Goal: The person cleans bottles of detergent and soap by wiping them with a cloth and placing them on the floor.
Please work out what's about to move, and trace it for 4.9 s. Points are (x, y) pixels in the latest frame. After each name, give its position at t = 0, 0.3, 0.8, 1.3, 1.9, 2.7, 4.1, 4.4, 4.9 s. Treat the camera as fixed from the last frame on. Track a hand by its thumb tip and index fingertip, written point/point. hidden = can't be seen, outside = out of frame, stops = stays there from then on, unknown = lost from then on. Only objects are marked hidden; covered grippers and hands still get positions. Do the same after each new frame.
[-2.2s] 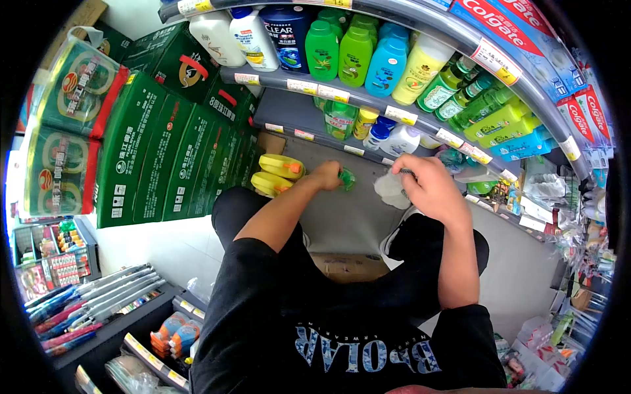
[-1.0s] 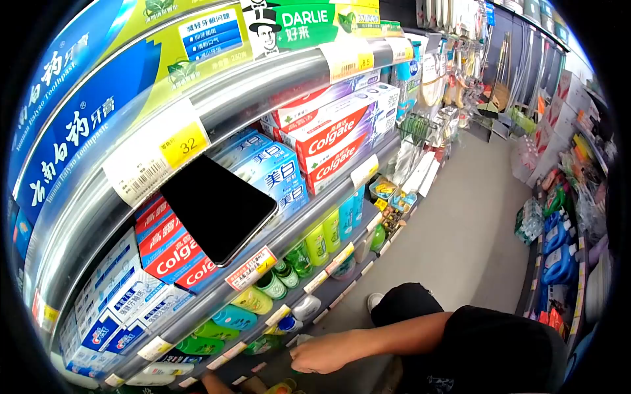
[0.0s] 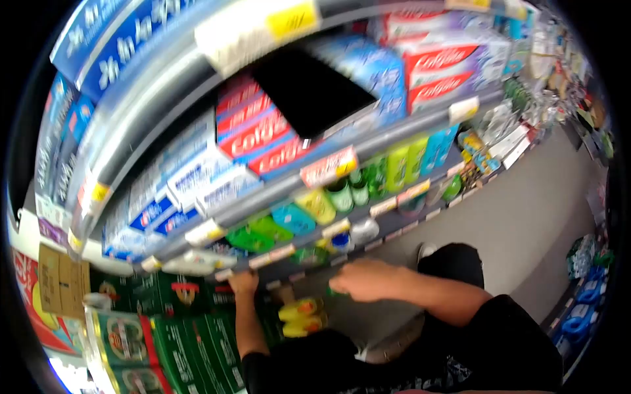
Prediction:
grey-white cleaning cloth: (347, 282) (347, 288) (344, 292) (335, 291) (324, 278) (345, 284) (366, 254) (378, 245) (357, 241)
yellow detergent jug with orange pump: hidden hidden (264, 269) (264, 275) (270, 309) (316, 308) (341, 302) (341, 290) (342, 293)
left hand: (252, 269)/(246, 263) (246, 269)/(241, 267) (251, 279)/(243, 271) (249, 286)/(242, 279) (240, 307)/(227, 305) (286, 285)/(274, 283) (313, 313)/(338, 294) (315, 295)/(330, 284) (327, 301)/(329, 289)
right hand: (352, 290)/(349, 289) (352, 286)/(349, 283) (353, 289)/(345, 287) (342, 286)/(343, 283) (333, 249)/(314, 261) (343, 327)/(321, 293) (356, 301)/(327, 257) (343, 271)/(327, 240) (348, 267)/(334, 241)

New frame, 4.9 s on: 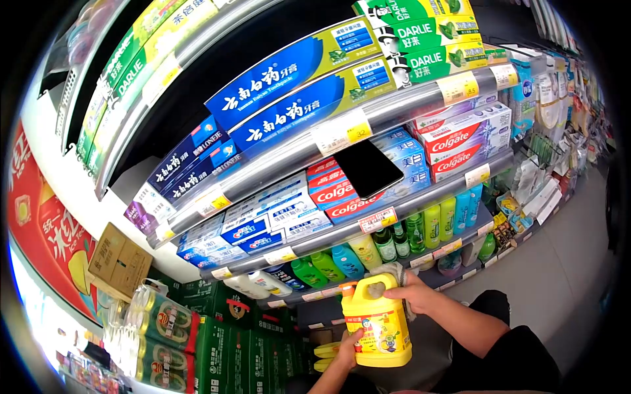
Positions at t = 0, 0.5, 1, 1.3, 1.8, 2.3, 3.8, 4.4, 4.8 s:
grey-white cleaning cloth: (392, 276) (378, 288) (394, 289) (392, 286) (364, 293) (364, 300) (386, 289) (378, 317) (384, 331)
yellow detergent jug with orange pump: (376, 321) (371, 321) (381, 326) (373, 324) (356, 321) (361, 332) (369, 321) (366, 336) (382, 347)
left hand: (362, 330)/(366, 323) (371, 329)/(361, 318) (377, 337)/(369, 323) (371, 333)/(364, 321) (361, 325)/(353, 317) (375, 336)/(356, 323) (372, 340)/(355, 322) (368, 344)/(356, 320) (382, 349)/(378, 340)
right hand: (383, 294)/(375, 275) (383, 298)/(375, 284) (390, 298)/(383, 290) (390, 298)/(387, 292) (368, 324)/(360, 309) (363, 333)/(362, 317) (379, 306)/(375, 295) (380, 340)/(376, 324) (391, 349)/(385, 335)

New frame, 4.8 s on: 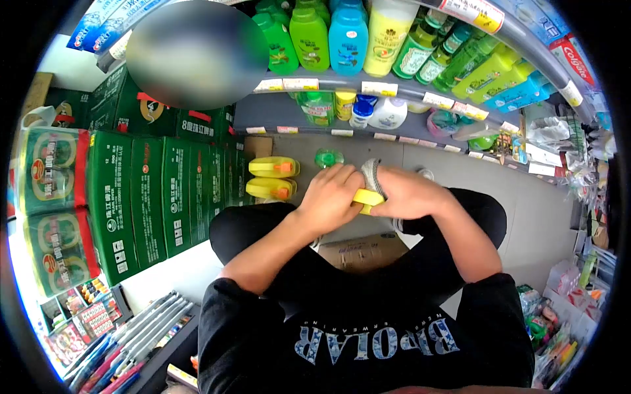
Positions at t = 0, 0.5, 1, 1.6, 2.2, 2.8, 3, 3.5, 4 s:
grey-white cleaning cloth: (372, 175) (407, 132) (439, 126) (460, 133) (463, 130) (408, 167) (395, 183) (387, 171) (390, 156)
yellow detergent jug with orange pump: (361, 199) (345, 223) (386, 205) (474, 269) (275, 243) (273, 214) (268, 216) (270, 214) (275, 199)
left hand: (357, 201)/(357, 185) (337, 228)/(343, 220) (355, 214)/(352, 203) (277, 200)/(278, 171) (212, 223)/(223, 218) (244, 208)/(245, 202) (248, 208)/(254, 206) (263, 211)/(261, 215) (260, 102)/(258, 100)
right hand: (375, 209)/(370, 182) (408, 148)/(413, 136) (446, 146)/(448, 135) (465, 151)/(460, 137) (467, 149)/(466, 137) (418, 172)/(409, 163) (403, 183)/(401, 174) (394, 180)/(391, 167) (408, 175)/(404, 167)

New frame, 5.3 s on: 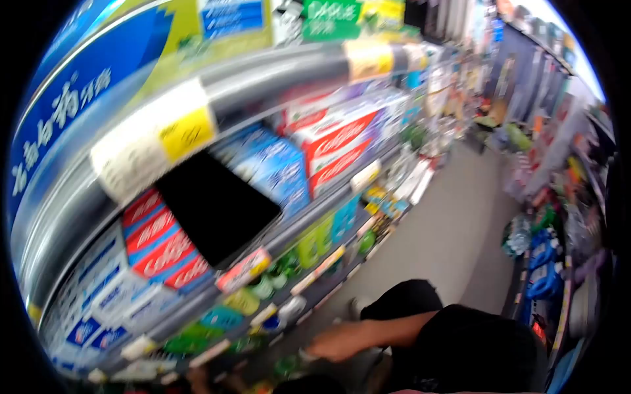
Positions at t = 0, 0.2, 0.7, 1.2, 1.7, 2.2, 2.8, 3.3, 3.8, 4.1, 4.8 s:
grey-white cleaning cloth: (307, 354) (309, 356) (313, 360) (306, 357) (332, 321) (331, 323) (349, 333) (310, 328) (302, 318) (294, 335) (307, 319)
yellow detergent jug with orange pump: hidden hidden (207, 372) outside (299, 362) (278, 351) (304, 372) (315, 359) (276, 353) (282, 336) (308, 359)
left hand: (202, 355)/(193, 350) (206, 369)/(193, 366) (211, 385)/(199, 385) outside (298, 345)/(268, 345) (272, 381)/(240, 354) outside/(270, 359) (290, 378)/(290, 344) (293, 359)/(268, 352) (299, 358)/(290, 355) (318, 357)/(293, 349)
right hand: (330, 355)/(321, 353) (330, 358)/(323, 355) (334, 356)/(326, 355) (307, 356)/(294, 356) (339, 367)/(305, 330) (329, 368)/(299, 329) (362, 375)/(300, 334) (338, 329)/(297, 314) (301, 380)/(281, 343) (306, 393)/(282, 373) (306, 359)/(282, 329)

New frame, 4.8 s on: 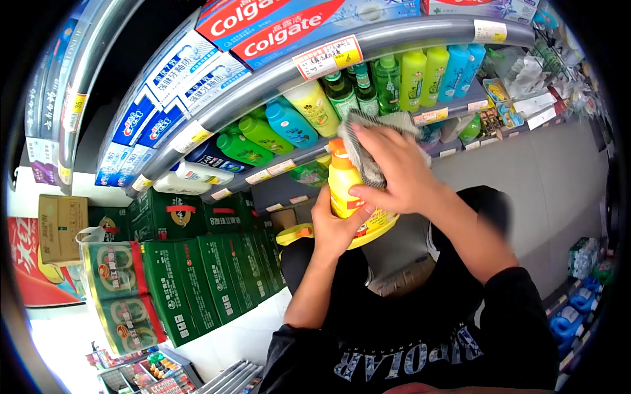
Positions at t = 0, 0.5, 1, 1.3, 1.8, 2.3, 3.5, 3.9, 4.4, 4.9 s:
grey-white cleaning cloth: (380, 143) (401, 130) (399, 152) (396, 156) (369, 205) (402, 174) (374, 198) (384, 193) (376, 203) (393, 217)
yellow detergent jug with orange pump: (360, 197) (357, 186) (351, 181) (356, 180) (355, 235) (276, 319) (312, 291) (321, 296) (315, 282) (315, 285)
left hand: (371, 204)/(352, 183) (333, 208)/(330, 178) (321, 210)/(323, 171) (312, 207)/(268, 180) (319, 233)/(336, 205) (216, 336)/(203, 348) (319, 301)/(318, 295) (307, 289)/(310, 296) (294, 275)/(301, 272) (302, 297)/(299, 302)
right hand: (358, 191)/(348, 141) (379, 143)/(364, 131) (366, 202)/(354, 149) (367, 207)/(356, 156) (366, 263)/(356, 190) (401, 140)/(380, 148) (365, 165)/(363, 154) (380, 160)/(378, 151) (369, 169)/(366, 162) (386, 179)/(378, 180)

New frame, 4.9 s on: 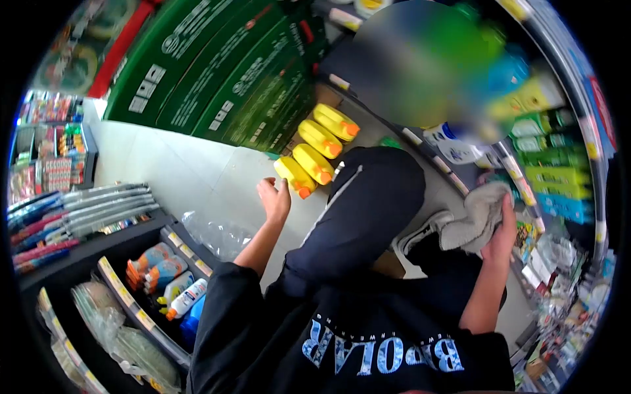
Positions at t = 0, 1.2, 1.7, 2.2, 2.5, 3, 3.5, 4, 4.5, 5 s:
grey-white cleaning cloth: (473, 219) (478, 186) (514, 211) (554, 210) (546, 209) (547, 202) (533, 186) (531, 186) (552, 199) (551, 194)
green pump soap bottle: hidden (415, 98) (421, 122) (503, 205) (495, 202) (491, 203) (483, 188) (490, 167) (490, 180) (495, 220)
left hand: (283, 180)/(272, 181) (417, 111)/(415, 74) (419, 138)/(436, 99) (522, 193)/(517, 147) (510, 188)/(515, 161) (508, 194)/(510, 159) (506, 181)/(501, 141) (519, 172)/(505, 126) (515, 203)/(510, 150) (505, 219)/(510, 182)
right hand: (507, 196)/(494, 187) (511, 178)/(491, 165) (537, 207)/(524, 186) (541, 230)/(562, 196) (537, 221)/(551, 186) (529, 219)/(536, 186) (526, 187)/(532, 171) (522, 187)/(526, 175) (566, 205)/(559, 174) (541, 231)/(546, 186)

